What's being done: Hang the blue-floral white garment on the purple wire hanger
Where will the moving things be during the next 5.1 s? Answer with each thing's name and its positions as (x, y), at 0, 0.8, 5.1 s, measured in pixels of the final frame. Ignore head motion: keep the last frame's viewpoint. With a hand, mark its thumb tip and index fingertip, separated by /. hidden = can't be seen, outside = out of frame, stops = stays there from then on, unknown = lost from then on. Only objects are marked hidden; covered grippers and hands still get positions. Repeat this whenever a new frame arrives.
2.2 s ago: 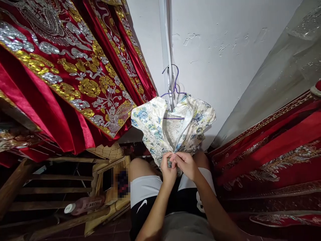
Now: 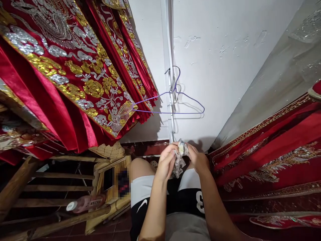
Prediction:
blue-floral white garment: (180, 155) (175, 145) (162, 124)
left hand: (175, 149)/(178, 153) (163, 155)/(158, 163) unknown
right hand: (185, 142)/(180, 148) (180, 117)/(176, 110) (186, 169)/(177, 154)

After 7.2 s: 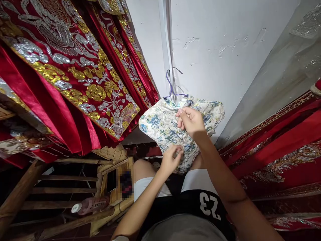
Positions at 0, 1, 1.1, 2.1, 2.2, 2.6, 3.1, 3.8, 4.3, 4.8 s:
blue-floral white garment: (177, 132) (174, 132) (178, 137) (185, 159) (178, 148) (172, 143) (176, 144) (188, 127) (173, 134) (181, 124)
purple wire hanger: (174, 96) (174, 96) (174, 96) (174, 96) (174, 96) (174, 96) (183, 107) (176, 93) (171, 97) (151, 95)
left hand: (181, 150)/(182, 150) (133, 133)/(138, 136) (145, 141)/(147, 144) (179, 165)/(181, 161) (167, 165)/(164, 168) (152, 156)/(148, 156) (154, 117)/(156, 119) (147, 108)/(148, 107) (140, 112)/(146, 111) (142, 115)/(142, 116)
right hand: (177, 107)/(176, 117) (181, 150)/(184, 157) (182, 157)/(186, 164) (184, 144)/(185, 142) (185, 122)/(185, 116) (179, 116)/(179, 118) (188, 126)/(191, 130) (221, 89)/(217, 95) (217, 111)/(207, 112) (234, 87)/(204, 88)

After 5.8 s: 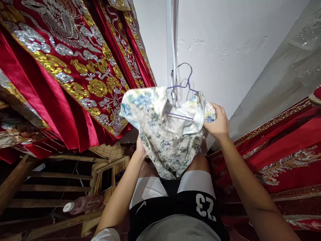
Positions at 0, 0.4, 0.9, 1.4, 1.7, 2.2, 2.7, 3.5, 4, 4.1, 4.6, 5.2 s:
blue-floral white garment: (168, 131) (167, 134) (166, 135) (168, 134) (172, 131) (173, 132) (179, 133) (171, 129) (189, 140) (186, 146) (176, 160) (176, 146)
purple wire hanger: (184, 99) (173, 108) stops
left hand: (143, 127)/(154, 125) (168, 149)/(163, 140) (169, 157)/(163, 145) (162, 154)/(153, 150) (176, 159)/(176, 158) (178, 159)/(180, 163) (169, 126)/(171, 118) (129, 116)/(132, 118) (162, 141)/(162, 143) (161, 140)/(162, 142) (175, 145)/(177, 146) (157, 153)/(156, 155)
right hand: (200, 120)/(207, 105) (196, 125)/(205, 108) (175, 150)/(176, 159) (178, 152)/(177, 160) (173, 159)/(173, 164) (177, 110)/(175, 117) (177, 120)/(175, 127) (182, 138)/(181, 143) (193, 155)/(195, 163) (189, 163)/(193, 170) (172, 164)/(170, 159) (181, 122)/(177, 112)

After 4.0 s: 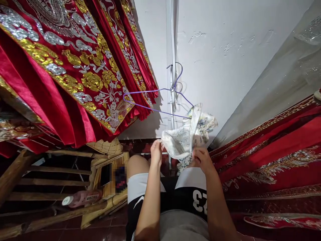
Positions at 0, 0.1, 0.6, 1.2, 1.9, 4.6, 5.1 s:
blue-floral white garment: (188, 137) (184, 143) (174, 157) (174, 144) (174, 140) (139, 154) (164, 136)
left hand: (160, 138)/(160, 140) (160, 137)/(160, 139) (174, 142)/(175, 143) (155, 150)/(155, 152) (151, 141)/(148, 145) unknown
right hand: (191, 152)/(193, 160) (187, 160)/(191, 168) (170, 161)/(168, 156) (180, 119)/(176, 109) (188, 117)/(190, 121) (181, 167)/(174, 145) (184, 153)/(181, 152)

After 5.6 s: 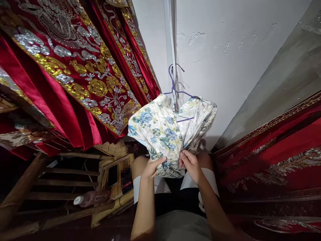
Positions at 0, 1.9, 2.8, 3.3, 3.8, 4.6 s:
blue-floral white garment: (170, 134) (173, 128) (177, 161) (190, 158) (173, 145) (180, 136)
right hand: (179, 152)/(181, 162) (177, 139)/(177, 145) (176, 151)/(172, 151) (198, 136)/(199, 138) (185, 119)/(179, 112) (207, 114)/(208, 99)

